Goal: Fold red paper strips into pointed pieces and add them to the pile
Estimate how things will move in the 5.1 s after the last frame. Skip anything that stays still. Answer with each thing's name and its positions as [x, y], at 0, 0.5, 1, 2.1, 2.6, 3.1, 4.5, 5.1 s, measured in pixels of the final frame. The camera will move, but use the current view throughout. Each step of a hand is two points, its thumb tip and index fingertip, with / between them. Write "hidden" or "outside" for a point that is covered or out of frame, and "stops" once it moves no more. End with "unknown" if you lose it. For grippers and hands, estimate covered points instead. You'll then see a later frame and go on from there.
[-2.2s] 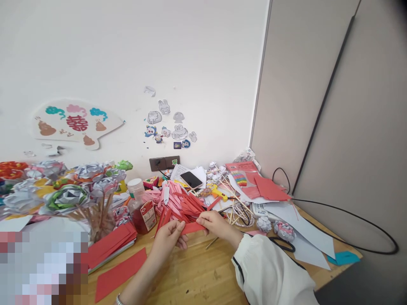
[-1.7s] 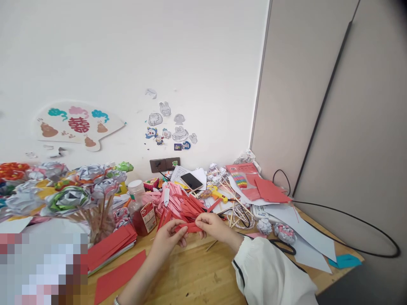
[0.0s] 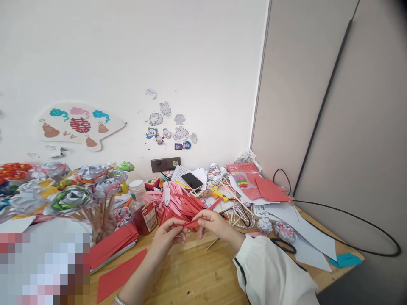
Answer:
left hand: [186, 226]/[184, 224] [187, 223]/[188, 230] [183, 225]/[186, 220] [184, 225]/[187, 223] [187, 227]/[187, 224] [190, 227]/[190, 224] [188, 225]/[186, 225] [184, 221]/[184, 234]
right hand: [197, 222]/[194, 222] [198, 218]/[191, 222] [199, 216]/[197, 226] [198, 219]/[196, 227] [197, 220]/[196, 228] [197, 220]/[195, 228] [193, 230]/[191, 227] [189, 230]/[193, 236]

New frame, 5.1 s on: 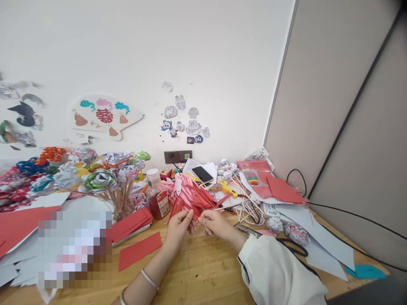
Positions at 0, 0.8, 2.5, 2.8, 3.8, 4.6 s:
left hand: [195, 211]/[194, 222] [184, 205]/[187, 216] unknown

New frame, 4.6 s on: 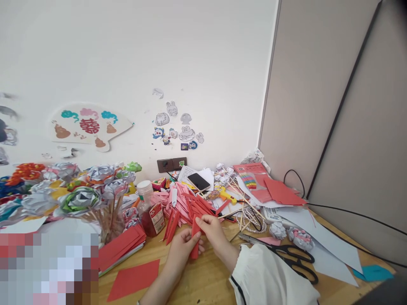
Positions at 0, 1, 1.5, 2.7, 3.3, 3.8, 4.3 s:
red paper strip: [195, 236] [193, 238] [193, 238] [195, 238] [200, 230] [203, 228] [197, 225]
left hand: [202, 232]/[200, 237] [198, 228]/[198, 235] [198, 227]/[197, 235] [201, 231]/[196, 241] [200, 231]/[195, 240] [201, 231]/[196, 244] [200, 234]/[202, 232]
right hand: [197, 219]/[203, 228] [198, 219]/[202, 226] [197, 221]/[202, 228] [197, 221]/[198, 225] [196, 221]/[195, 224] [212, 207]/[204, 216] [205, 211]/[194, 222]

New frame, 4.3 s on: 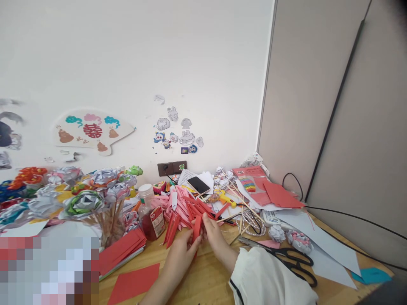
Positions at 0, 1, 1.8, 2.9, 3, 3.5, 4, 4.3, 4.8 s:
red paper strip: [197, 228] [195, 230] [192, 237] [188, 251] [188, 251] [191, 254] [195, 251] stops
left hand: [200, 237]/[202, 236] [193, 232]/[195, 238] [191, 235]/[193, 239] [188, 226]/[193, 229] [190, 226]/[193, 230] [195, 231]/[196, 235] [188, 225]/[192, 233] [190, 228]/[193, 238] [194, 234]/[194, 238]
right hand: [205, 214]/[194, 225] [199, 219]/[200, 230] [195, 231]/[197, 240] [198, 232]/[201, 240] [198, 233]/[201, 239] [195, 232]/[198, 236] stops

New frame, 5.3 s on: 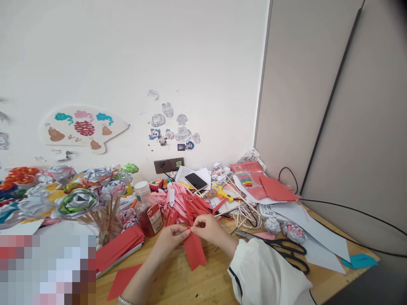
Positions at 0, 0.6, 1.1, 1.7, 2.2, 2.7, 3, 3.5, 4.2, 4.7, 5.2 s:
red paper strip: [194, 247] [193, 249] [194, 250] [193, 255] [193, 257] [193, 256] [192, 256] [191, 257] [192, 242] [194, 228] [189, 233]
left hand: [193, 231]/[190, 236] [193, 227]/[191, 237] [192, 230]/[189, 238] [191, 233]/[188, 242] [192, 237]/[187, 243] [192, 237]/[188, 242] [192, 234]/[187, 242] [192, 233]/[191, 239] [187, 224]/[185, 231] [192, 235]/[187, 239] [193, 227]/[195, 231]
right hand: [192, 228]/[193, 231] [194, 231]/[194, 234] [193, 231]/[192, 234] [194, 235]/[193, 237] [193, 237]/[192, 240] [191, 238]/[193, 239] [191, 238]/[194, 239] [190, 240]/[193, 241] [190, 234]/[195, 237] [198, 216]/[201, 217] [198, 213]/[193, 223]

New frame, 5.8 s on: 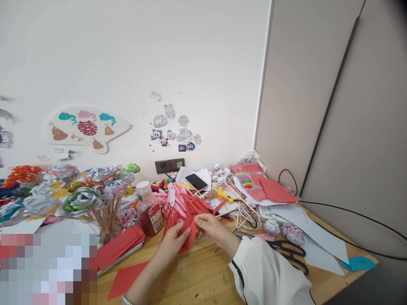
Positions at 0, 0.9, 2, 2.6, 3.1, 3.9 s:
red paper strip: [189, 233] [187, 236] [186, 241] [191, 251] [192, 256] [199, 246]
left hand: [194, 227]/[196, 231] [193, 228]/[191, 235] [188, 221]/[188, 230] [194, 229]/[193, 237] [194, 234]/[190, 240] [195, 235]/[188, 242]
right hand: [195, 219]/[195, 228] [193, 226]/[196, 233] [196, 229]/[199, 234] [198, 235]/[203, 236] [197, 237]/[203, 239] [192, 230]/[194, 235]

